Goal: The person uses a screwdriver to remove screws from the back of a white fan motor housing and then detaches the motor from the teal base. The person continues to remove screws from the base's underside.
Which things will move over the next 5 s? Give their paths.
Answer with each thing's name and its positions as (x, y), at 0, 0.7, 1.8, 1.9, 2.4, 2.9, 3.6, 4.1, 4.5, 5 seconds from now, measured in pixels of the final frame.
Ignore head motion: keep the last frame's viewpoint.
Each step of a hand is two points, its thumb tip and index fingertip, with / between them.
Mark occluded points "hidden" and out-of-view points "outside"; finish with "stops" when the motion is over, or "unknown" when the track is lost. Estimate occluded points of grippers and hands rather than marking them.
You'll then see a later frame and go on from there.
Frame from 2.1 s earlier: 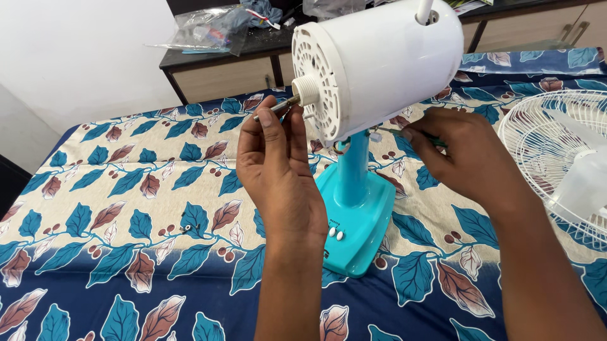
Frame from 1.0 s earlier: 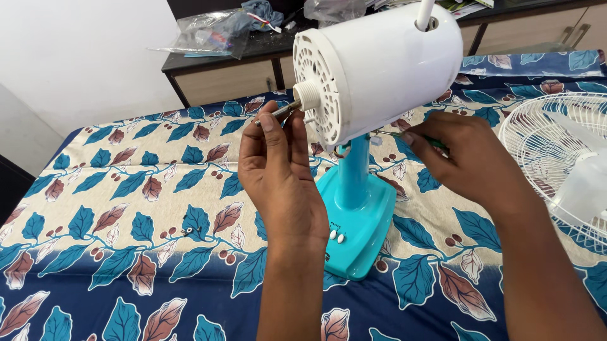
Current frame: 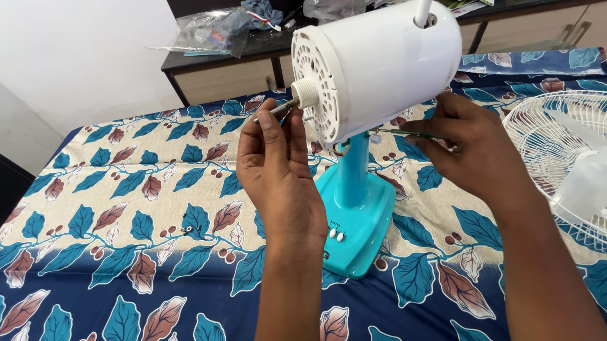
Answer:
right hand: (416, 144)/(402, 128) (410, 143)/(407, 130) (414, 138)/(411, 123) (414, 137)/(411, 127) (417, 142)/(408, 124) (414, 139)/(413, 124) (417, 141)/(413, 128) (407, 144)/(406, 129) (417, 143)/(411, 133) (425, 144)/(420, 125)

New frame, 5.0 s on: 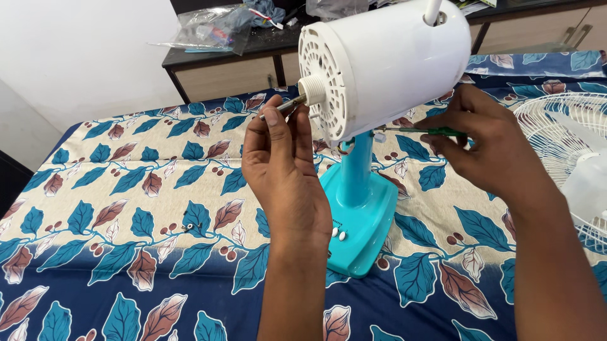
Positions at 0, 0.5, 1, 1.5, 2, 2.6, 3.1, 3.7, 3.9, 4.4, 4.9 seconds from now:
green screwdriver: (427, 131) (426, 132) (425, 133) (425, 135) (424, 133) (423, 134) (423, 133) (433, 138) (418, 139) (419, 135) (422, 138)
right hand: (427, 144)/(422, 125) (425, 143)/(418, 127) (422, 139)/(418, 130) (426, 140)/(418, 132) (417, 144)/(413, 129) (418, 142)/(417, 127) (421, 139)/(418, 128) (398, 142)/(402, 130) (386, 137)/(385, 132) (395, 131)/(394, 126) (401, 129)/(406, 123)

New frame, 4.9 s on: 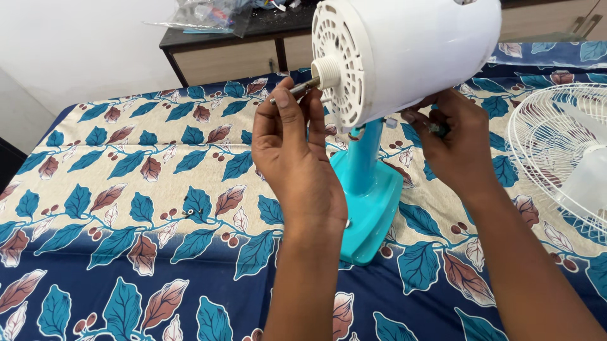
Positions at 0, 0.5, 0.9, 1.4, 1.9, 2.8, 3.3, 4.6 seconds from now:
white fan motor housing: (406, 47) (410, 48) (410, 54) (379, 61) (364, 69) (429, 65) (422, 62) (410, 58)
green screwdriver: (432, 126) (441, 125) (434, 154) (243, 197) (220, 202) (417, 154) (413, 138) (443, 108)
long brass screw: (400, 113) (399, 118) (326, 149) (251, 180) (189, 206) (217, 210) stops
small white knob: (391, 123) (391, 123) hidden hidden hidden hidden hidden (414, 121)
left hand: (281, 96)/(294, 87) (336, 84)/(290, 80) (392, 81)/(285, 72) (369, 81)/(276, 99) (360, 83)/(287, 87) (421, 118)/(295, 57) (429, 112)/(296, 55) (421, 110)/(285, 72)
right hand: (410, 117)/(416, 110) (417, 103)/(414, 96) (411, 169)/(399, 162) (232, 219)/(231, 212) (214, 214)/(210, 204) (420, 104)/(404, 147) (411, 133)/(412, 121) (415, 121)/(410, 113)

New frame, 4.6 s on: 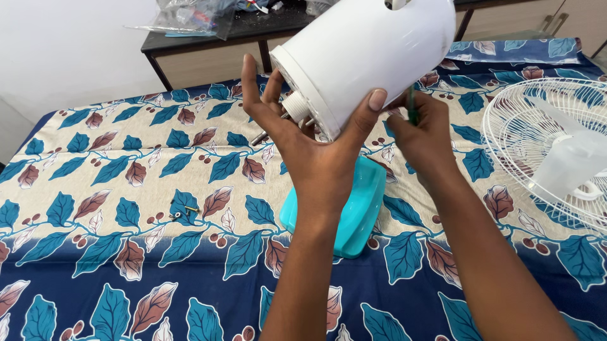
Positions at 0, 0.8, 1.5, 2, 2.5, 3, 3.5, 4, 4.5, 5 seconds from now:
green screwdriver: (412, 102) (403, 102) (409, 104) (413, 105) (399, 115) (401, 118) (408, 110) (418, 105) (403, 116) (403, 116)
right hand: (386, 116)/(382, 109) (383, 112)/(378, 124) (384, 104)/(377, 131) (387, 113)/(386, 113) (379, 124)/(380, 121) (377, 128)/(378, 118) (372, 127)/(383, 124) (397, 124)/(391, 111) (377, 129)/(379, 107) (378, 132)/(382, 118)

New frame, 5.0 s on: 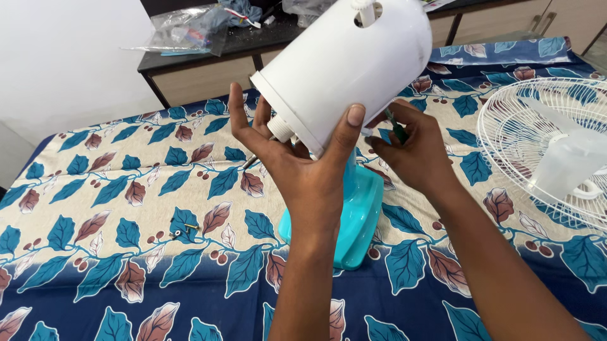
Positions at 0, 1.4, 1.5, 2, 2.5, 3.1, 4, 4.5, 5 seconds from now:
white fan motor housing: (344, 70) (345, 70) (346, 70) (344, 70) (296, 76) (234, 87) (194, 103) (195, 121) (203, 152)
teal fan base: (348, 201) (348, 201) (348, 201) (348, 201) (348, 201) (332, 200) (316, 204) (325, 195) (332, 183)
green screwdriver: (396, 126) (398, 125) (392, 129) (404, 119) (388, 155) hidden hidden hidden hidden
small white knob: (367, 133) (365, 135) (364, 136) (389, 127) hidden hidden hidden hidden hidden
left hand: (357, 117)/(232, 93) (357, 116)/(232, 90) (356, 116)/(233, 90) (355, 114)/(233, 91) (303, 116)/(198, 108) (211, 132)/(190, 115) (172, 149)/(180, 118) (172, 154)/(195, 129) (180, 179)/(206, 162)
right hand: (372, 143)/(375, 129) (367, 137)/(369, 125) (364, 141)/(368, 131) (380, 134)/(388, 124) (380, 166)/(385, 159) (357, 167)/(357, 177) (363, 198)/(351, 162) (368, 181)/(365, 173) (407, 169)/(385, 159)

